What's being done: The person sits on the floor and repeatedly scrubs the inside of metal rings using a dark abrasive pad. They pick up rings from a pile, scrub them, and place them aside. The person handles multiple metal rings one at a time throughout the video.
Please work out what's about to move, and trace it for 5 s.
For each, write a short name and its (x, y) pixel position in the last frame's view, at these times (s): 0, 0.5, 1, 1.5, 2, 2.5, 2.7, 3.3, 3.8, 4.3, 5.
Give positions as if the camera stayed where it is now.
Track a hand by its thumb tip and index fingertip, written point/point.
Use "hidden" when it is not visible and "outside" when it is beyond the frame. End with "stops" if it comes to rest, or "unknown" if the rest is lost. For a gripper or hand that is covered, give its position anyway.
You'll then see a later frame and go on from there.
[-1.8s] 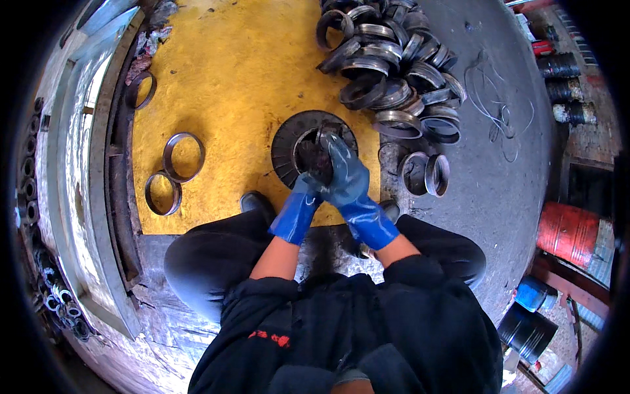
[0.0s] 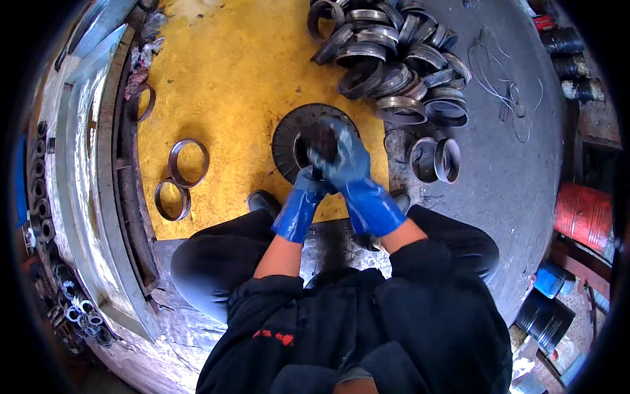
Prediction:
dark abrasive pad: (321, 140) (339, 95) (327, 112) (357, 126) (443, 105) (468, 152) (445, 154) (429, 167) (434, 175) (323, 140) (297, 110)
metal ring: (323, 160) (328, 144) (322, 155) (335, 138) (192, 97) (154, 133) (142, 147) stops
metal ring: (448, 161) (448, 161) (448, 161) (448, 161) (448, 161) (448, 161) (448, 161) (447, 152) (419, 156) (304, 137) (300, 152)
left hand: (332, 177)/(332, 167) (337, 170)/(339, 163) (336, 185)/(334, 176) (324, 149)/(329, 141) (169, 120)/(170, 113) (209, 101)/(210, 93) (306, 145)/(307, 132) (317, 165)/(314, 152) (286, 119)/(284, 112) (284, 128)/(294, 129) (291, 131)/(289, 129)
right hand: (315, 149)/(329, 122) (327, 105)/(330, 95) (315, 123)/(329, 106) (361, 116)/(352, 111) (458, 124)/(452, 120) (468, 150)/(465, 148) (442, 149)/(441, 149) (438, 149)/(440, 149) (426, 145)/(418, 143) (309, 149)/(311, 137) (294, 126)/(299, 99)

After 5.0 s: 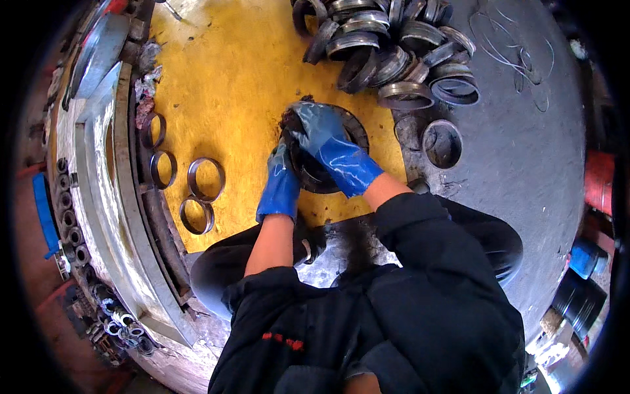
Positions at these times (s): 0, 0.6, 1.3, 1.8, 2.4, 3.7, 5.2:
dark abrasive pad: (294, 118) (342, 122) (354, 154) (331, 138) (329, 157) (322, 179) (383, 124)
metal ring: (307, 158) (316, 150) (322, 148) (325, 152) (321, 149) (325, 147) (327, 141)
left hand: (295, 139)/(295, 136) (281, 136)/(293, 132) (292, 132)/(303, 130) (311, 129)/(317, 128) (297, 130)/(293, 124) (301, 129)/(296, 121) (336, 126)/(339, 124)
right hand: (295, 134)/(295, 107) (333, 124)/(339, 113) (361, 168)/(351, 158) (332, 154)/(325, 143) (321, 157)/(322, 146) (315, 166)/(312, 162) (384, 132)/(383, 111)

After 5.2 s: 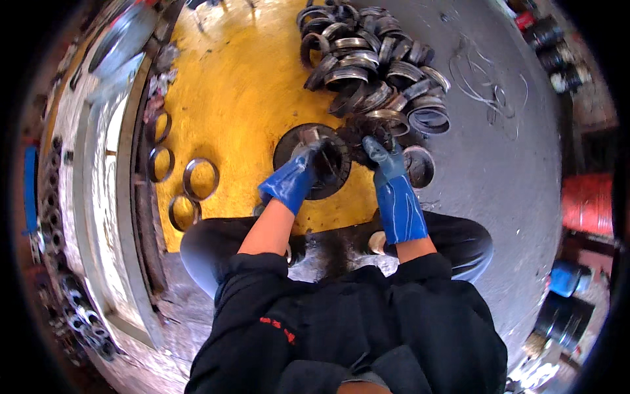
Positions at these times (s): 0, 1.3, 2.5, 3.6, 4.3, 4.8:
dark abrasive pad: (364, 135) (317, 151) (304, 125) (314, 120) (323, 140) (408, 96)
metal ring: (317, 151) (329, 162) (318, 168) (321, 162) (320, 161) (330, 146)
left hand: (326, 138)/(328, 139) (345, 177)/(347, 169) (327, 181)/(326, 175) (334, 182)/(330, 177) (319, 156)/(324, 151) (347, 161)/(343, 154)
right hand: (365, 140)/(365, 126) (313, 161)/(321, 134) (299, 134)/(310, 126) (313, 125)/(312, 124) (321, 147)/(329, 129) (394, 101)/(402, 89)

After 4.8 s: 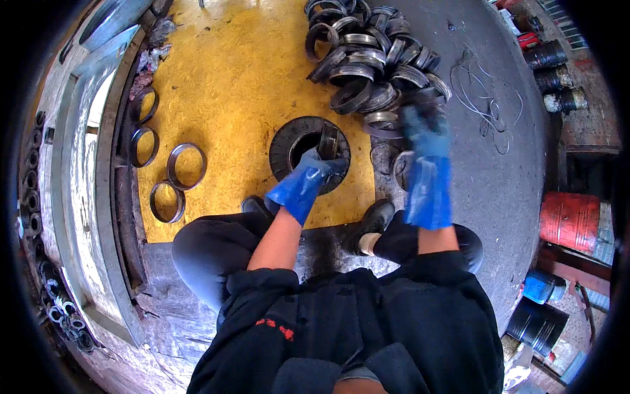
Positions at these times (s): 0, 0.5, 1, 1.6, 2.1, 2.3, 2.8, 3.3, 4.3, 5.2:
dark abrasive pad: (421, 106) (323, 119) (300, 160) (321, 113) (312, 136) (307, 115) (304, 161) (320, 119) (390, 170) (407, 174)
metal ring: (329, 145) (326, 156) (308, 154) (314, 149) (310, 168) (309, 159) (311, 150) (310, 159) (145, 120) (188, 103)
metal ring: (404, 170) (404, 170) (404, 170) (404, 170) (404, 170) (404, 170) (404, 170) (404, 170) (404, 170) (416, 168)
left hand: (346, 162)/(341, 154) (340, 172)/(335, 163) (303, 153)/(315, 149) (319, 154)/(325, 146) (320, 175)/(319, 167) (320, 181)/(318, 175) (318, 174)/(315, 165) (313, 166)/(318, 162) (162, 118)/(161, 108) (321, 165)/(316, 152)
right hand: (408, 110)/(415, 98) (316, 123)/(318, 122) (300, 171)/(309, 142) (321, 124)/(312, 118) (304, 144)/(316, 122) (307, 123)/(304, 120) (302, 166)/(311, 146) (316, 129)/(317, 127) (386, 165)/(392, 167) (401, 173)/(405, 173)

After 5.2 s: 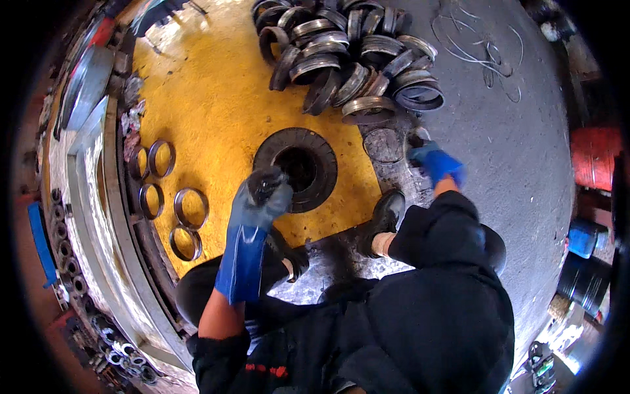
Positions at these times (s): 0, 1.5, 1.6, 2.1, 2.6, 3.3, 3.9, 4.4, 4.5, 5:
dark abrasive pad: (414, 153) (297, 155) (296, 173) (306, 169) (282, 185) (290, 191) (283, 153) (299, 145) (310, 156) (297, 198)
metal ring: (420, 146) (286, 167) (280, 171) (291, 169) (288, 166) (288, 168) (281, 175) (282, 175) (289, 172) (286, 170)
left hand: (286, 190)/(280, 175) (280, 156)/(274, 148) (274, 164)/(268, 157) (272, 164)/(272, 158) (267, 160)/(268, 154) (265, 159)/(267, 153) (266, 153)/(280, 148) (250, 162)/(263, 158) (256, 158)/(271, 154) (256, 160)/(261, 154)
right hand: (407, 155)/(412, 152) (296, 165)/(288, 159) (288, 179)/(284, 175) (291, 177)/(289, 165) (282, 198)/(273, 187) (292, 201)/(283, 192) (280, 160)/(288, 143) (301, 159)/(290, 147) (306, 166)/(299, 154) (298, 202)/(293, 188)

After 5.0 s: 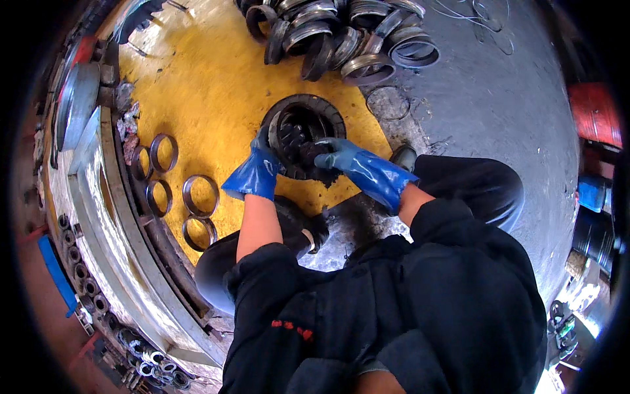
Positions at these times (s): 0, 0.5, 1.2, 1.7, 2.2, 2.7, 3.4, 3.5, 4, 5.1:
dark abrasive pad: (315, 160) (297, 161) (315, 148) (305, 150) (354, 122) (335, 126) (305, 125) (292, 148) (297, 98) (290, 126)
metal ring: (299, 138) (303, 135) (298, 131) (296, 138) (315, 131) (310, 134) (313, 132) (305, 133) (310, 131) (303, 143)
thin black O-ring: hidden hidden (238, 86) (437, 97) stops
left hand: (269, 130)/(272, 124) (280, 128)/(289, 121) (266, 87)/(268, 88) (323, 82)/(283, 64) (302, 123)/(292, 114) (281, 124)/(272, 117) (322, 136)/(320, 125) (300, 136)/(305, 126) (315, 128)/(325, 118) (305, 135)/(313, 130)
right hand: (317, 162)/(310, 151) (296, 175)/(304, 158) (309, 157)/(312, 144) (302, 158)/(304, 146) (358, 102)/(353, 100) (328, 117)/(324, 112) (301, 135)/(300, 108) (295, 152)/(290, 125) (293, 106)/(295, 100) (289, 137)/(287, 116)

